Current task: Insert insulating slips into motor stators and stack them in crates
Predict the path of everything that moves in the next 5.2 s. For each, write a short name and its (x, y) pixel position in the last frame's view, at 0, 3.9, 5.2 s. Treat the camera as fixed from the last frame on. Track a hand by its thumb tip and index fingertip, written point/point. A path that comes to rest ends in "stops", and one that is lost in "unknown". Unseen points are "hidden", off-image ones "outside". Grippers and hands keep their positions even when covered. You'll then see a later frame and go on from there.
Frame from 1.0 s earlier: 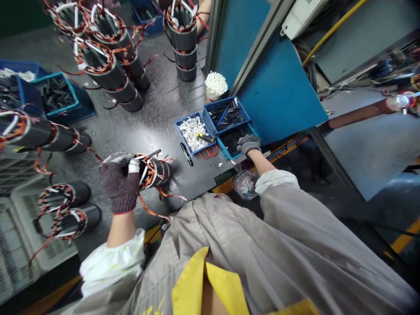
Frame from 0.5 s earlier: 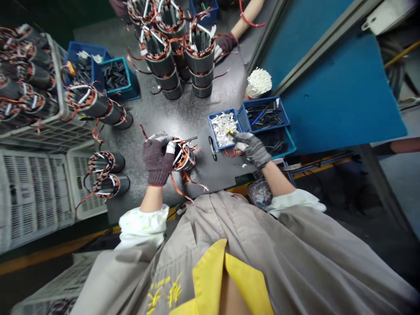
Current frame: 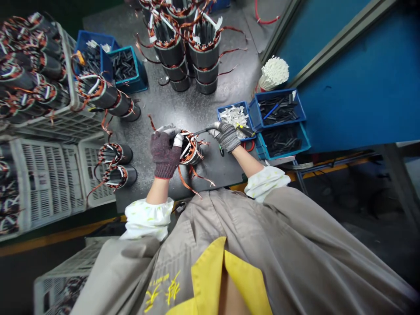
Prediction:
copper-wound motor stator: (186, 148) hidden (147, 167)

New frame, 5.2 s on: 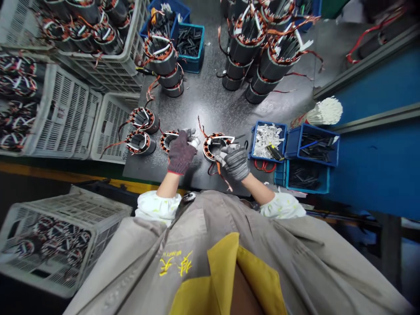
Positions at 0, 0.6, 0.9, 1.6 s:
left hand: (199, 141)/(198, 133) (207, 140)/(198, 132) (211, 149)/(202, 143) (207, 144)/(205, 137)
right hand: (215, 154)/(214, 156) (211, 141)/(211, 135) (205, 121)/(205, 129) unknown

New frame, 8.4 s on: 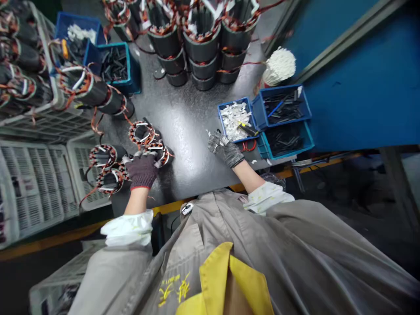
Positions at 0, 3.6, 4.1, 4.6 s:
left hand: (159, 159)/(157, 155) (192, 135)/(192, 130) (196, 131)/(193, 126) (194, 134)/(193, 127)
right hand: (216, 136)/(213, 137) (206, 129)/(206, 131) (274, 139)/(276, 139) (241, 137)/(237, 136)

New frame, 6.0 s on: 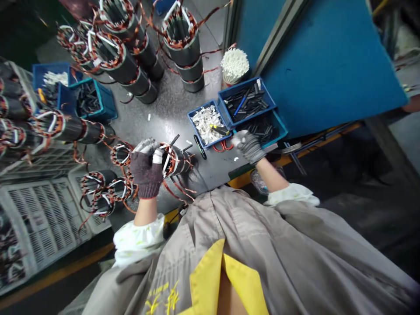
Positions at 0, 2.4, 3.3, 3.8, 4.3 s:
copper-wound motor stator: (169, 162) (165, 160) (161, 162) (146, 140) (137, 146)
copper-wound motor stator: (183, 162) hidden hidden (171, 167) (172, 163)
left hand: (156, 152)/(156, 145) (157, 159)/(146, 148) (181, 169)/(175, 170) (160, 143)/(154, 140) (176, 175)/(177, 165)
right hand: (228, 138)/(229, 142) (159, 142)/(163, 142) (172, 103)/(189, 112) (177, 170)/(178, 168) (176, 176)/(180, 167)

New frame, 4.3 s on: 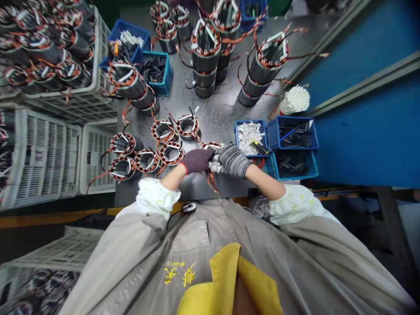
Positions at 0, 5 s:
right hand: (210, 168)/(213, 162) (143, 221)/(146, 222)

